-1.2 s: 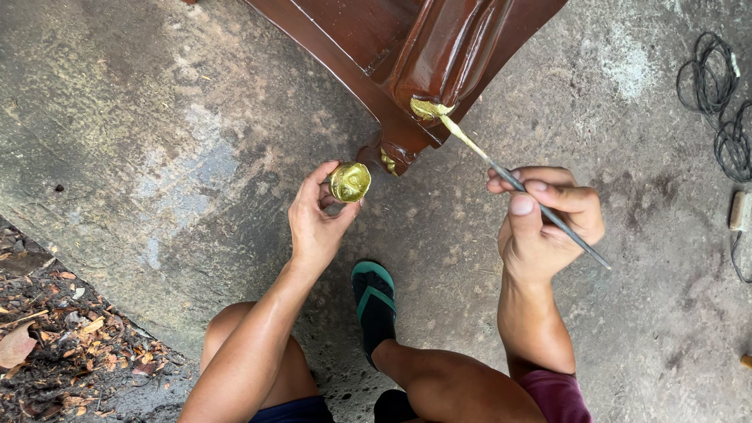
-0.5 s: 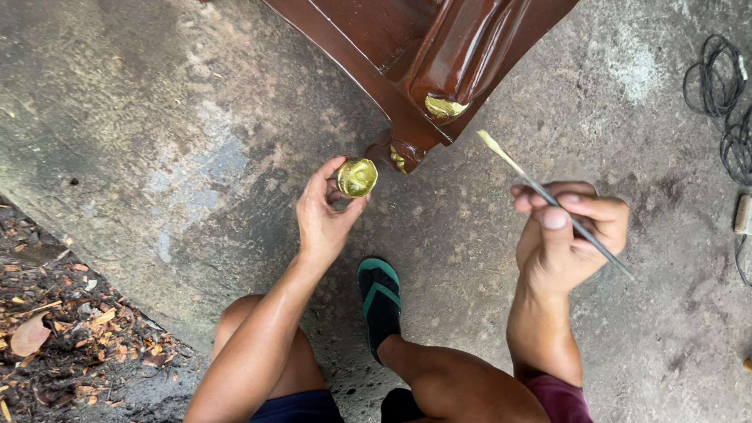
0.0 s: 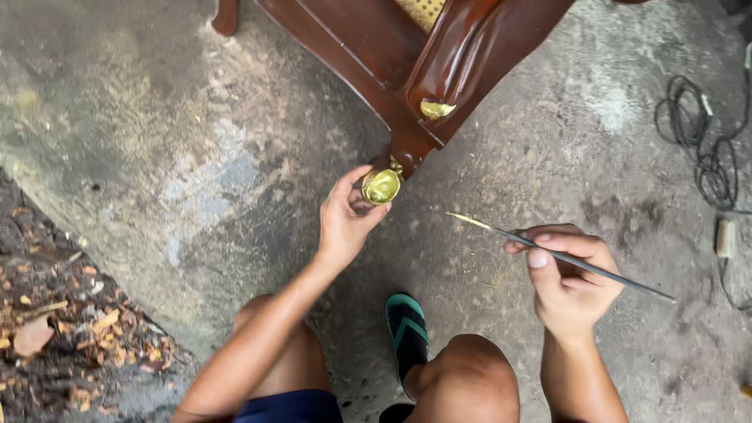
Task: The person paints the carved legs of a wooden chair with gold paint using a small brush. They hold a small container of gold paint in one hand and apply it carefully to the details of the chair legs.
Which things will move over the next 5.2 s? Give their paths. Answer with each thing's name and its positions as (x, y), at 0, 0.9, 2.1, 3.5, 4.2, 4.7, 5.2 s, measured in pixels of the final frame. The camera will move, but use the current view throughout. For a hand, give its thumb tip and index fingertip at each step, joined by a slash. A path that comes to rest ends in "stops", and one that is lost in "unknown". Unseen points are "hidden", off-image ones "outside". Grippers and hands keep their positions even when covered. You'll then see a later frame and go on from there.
small gold paint container: (381, 186) (382, 209) (370, 212) (381, 217) stops
thin dark-handled paintbrush: (560, 256) (456, 224) (452, 227) (526, 187) (522, 183) (527, 181) (511, 191)
left hand: (387, 202)/(367, 164) (378, 230)/(375, 190) (373, 233)/(358, 192) (384, 238)/(367, 198) (388, 240)/(371, 200) stops
right hand: (534, 248)/(547, 244) (444, 224)/(452, 216) (441, 231)/(447, 221) (497, 177)/(521, 170) (493, 174)/(517, 169) (499, 168)/(518, 166) (484, 174)/(506, 173)

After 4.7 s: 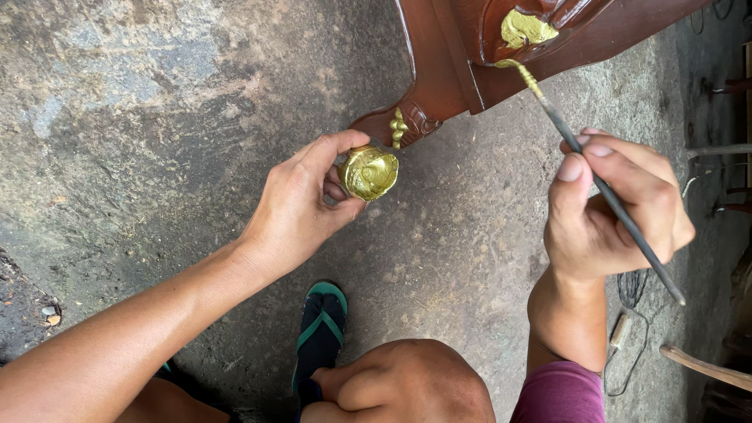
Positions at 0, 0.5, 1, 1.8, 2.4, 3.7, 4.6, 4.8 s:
thin dark-handled paintbrush: (597, 180) (573, 183) (615, 155) (632, 165) (600, 177) (619, 129) (632, 124) (618, 182)
right hand: (567, 149)/(591, 155) (549, 147)/(576, 157) (615, 161)/(629, 162) (593, 125)/(624, 147) (565, 122)/(594, 155) (573, 120)/(598, 131) (610, 140)/(613, 140) (580, 148)/(599, 143)

